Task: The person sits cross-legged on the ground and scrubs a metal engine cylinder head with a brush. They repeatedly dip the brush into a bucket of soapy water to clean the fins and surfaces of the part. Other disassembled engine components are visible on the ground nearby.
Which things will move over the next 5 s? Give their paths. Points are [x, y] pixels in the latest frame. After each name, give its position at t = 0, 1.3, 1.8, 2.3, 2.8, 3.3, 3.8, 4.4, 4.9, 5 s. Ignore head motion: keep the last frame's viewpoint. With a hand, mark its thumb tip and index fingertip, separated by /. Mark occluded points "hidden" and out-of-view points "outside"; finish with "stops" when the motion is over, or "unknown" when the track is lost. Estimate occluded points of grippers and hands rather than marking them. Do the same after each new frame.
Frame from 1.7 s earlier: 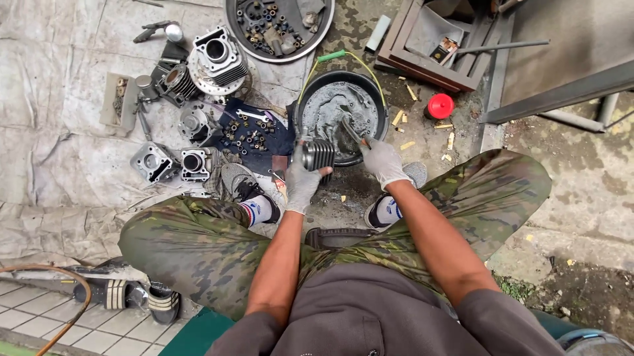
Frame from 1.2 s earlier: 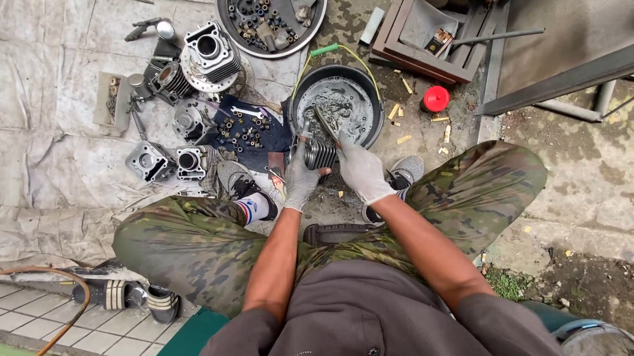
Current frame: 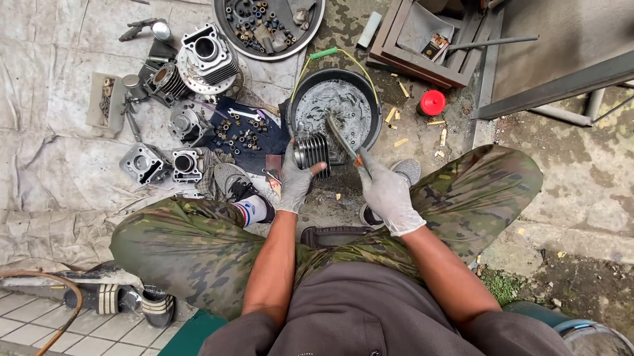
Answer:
finned metal engine cylinder: [311, 152] [328, 157] [325, 153] [333, 155] [328, 154] [324, 155] stops
long-handled scrub brush: [343, 139] [328, 131] [327, 136] [333, 148] [328, 123] [351, 134] [344, 125] [334, 141] [334, 125] [334, 136]
left hand: [327, 162]/[291, 136] [342, 181]/[315, 139] [341, 174]/[309, 137] [343, 178]/[317, 138] [342, 175]/[317, 137] [337, 176]/[308, 138] [337, 173]/[306, 138] stops
right hand: [360, 171]/[359, 151] [336, 159]/[338, 151] [342, 167]/[341, 146] [349, 192]/[347, 162] [336, 173]/[345, 151] [360, 144]/[358, 144] [367, 142]/[363, 132] [359, 183]/[349, 162] [352, 152]/[345, 143] [346, 164]/[342, 156]

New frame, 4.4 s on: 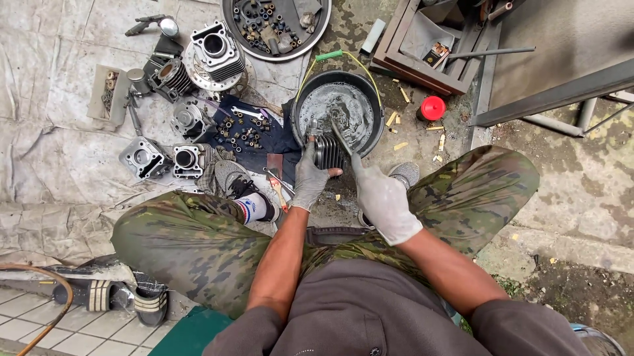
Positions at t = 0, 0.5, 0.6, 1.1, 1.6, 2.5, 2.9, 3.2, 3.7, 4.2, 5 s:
finned metal engine cylinder: [328, 151] [328, 151] [325, 150] [324, 151] [319, 149] [328, 152] [329, 152] [328, 153] [329, 153] [332, 154] [313, 155]
long-handled scrub brush: [341, 137] [341, 123] [340, 134] [345, 114] [355, 138] [342, 137] [340, 139] [337, 123] [338, 132] [348, 143] [349, 143]
left hand: [342, 170]/[312, 136] [342, 168]/[312, 135] [341, 167]/[310, 134] [337, 168]/[308, 135] [335, 166]/[302, 135] [344, 170]/[316, 135] [344, 170]/[314, 135] [346, 172]/[317, 135] [345, 172]/[311, 133] [347, 176]/[313, 135] [333, 175]/[300, 141]
right hand: [364, 180]/[355, 159] [357, 149]/[350, 141] [352, 161]/[348, 154] [355, 138]/[353, 122] [359, 144]/[356, 145] [358, 169]/[352, 151] [353, 161]/[351, 151] [348, 151]/[345, 141] [351, 170]/[348, 148] [355, 165]/[357, 165] [358, 154]/[357, 150]

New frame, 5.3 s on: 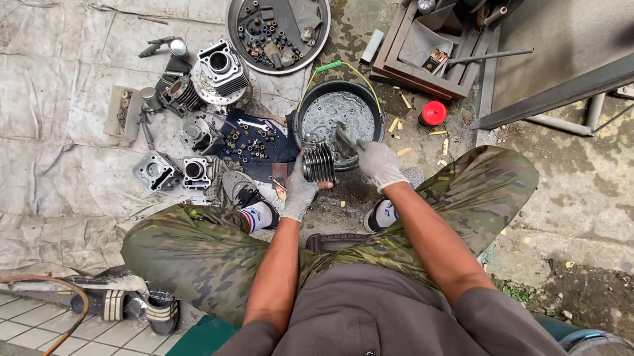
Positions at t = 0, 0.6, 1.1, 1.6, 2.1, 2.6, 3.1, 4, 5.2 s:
finned metal engine cylinder: [318, 163] [331, 168] [329, 170] [331, 172] [327, 169] [329, 166] [320, 159] stops
long-handled scrub brush: [348, 140] [337, 143] [332, 141] [330, 133] [332, 134] [354, 131] [346, 133] [350, 153] [339, 145]
left hand: [336, 183]/[305, 149] [338, 190]/[314, 150] [339, 190]/[316, 149] [339, 191]/[319, 150] [337, 190]/[311, 150] [338, 189]/[310, 148] [338, 176]/[302, 147] [339, 172]/[305, 147] [341, 170]/[305, 144]
right hand: [354, 153]/[354, 150] [353, 153]/[356, 157] [343, 154]/[342, 157] [340, 141]/[341, 145] [341, 150]/[343, 154] [363, 141]/[362, 145] [359, 146]/[356, 143] [376, 190]/[366, 166] [356, 176]/[350, 156]

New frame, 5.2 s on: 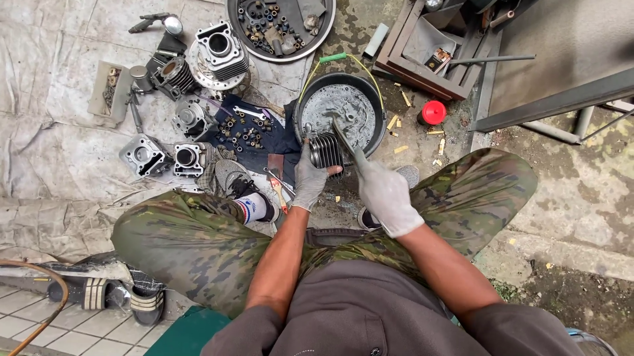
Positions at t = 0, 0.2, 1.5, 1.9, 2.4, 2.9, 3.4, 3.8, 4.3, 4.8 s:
long-handled scrub brush: [344, 140] [343, 144] [348, 141] [355, 149] [347, 140] [349, 147] [343, 134] [347, 136] [358, 137] [354, 127]
right hand: [360, 173]/[354, 152] [356, 179]/[350, 156] [358, 168]/[354, 149] [375, 182]/[370, 166] [365, 175]/[358, 155] [372, 185]/[362, 164] [362, 167]/[355, 146] [361, 168]/[356, 148] [367, 148]/[365, 145] [365, 146]/[361, 136]

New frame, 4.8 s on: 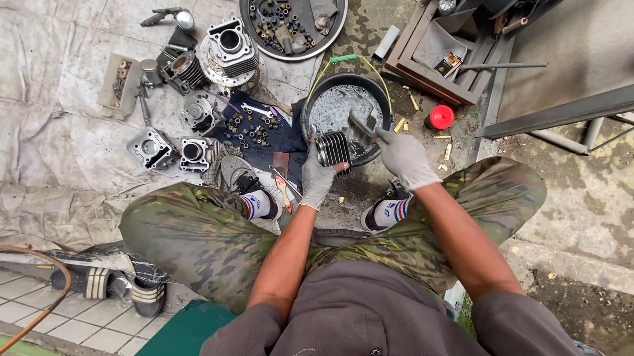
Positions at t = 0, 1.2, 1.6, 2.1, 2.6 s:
long-handled scrub brush: [364, 127] [350, 145] [351, 143] [350, 134] [362, 115]
right hand: [374, 147]/[370, 137] [371, 184]/[363, 161] [375, 183]/[366, 157] [367, 166]/[363, 145] [381, 146]/[373, 126]

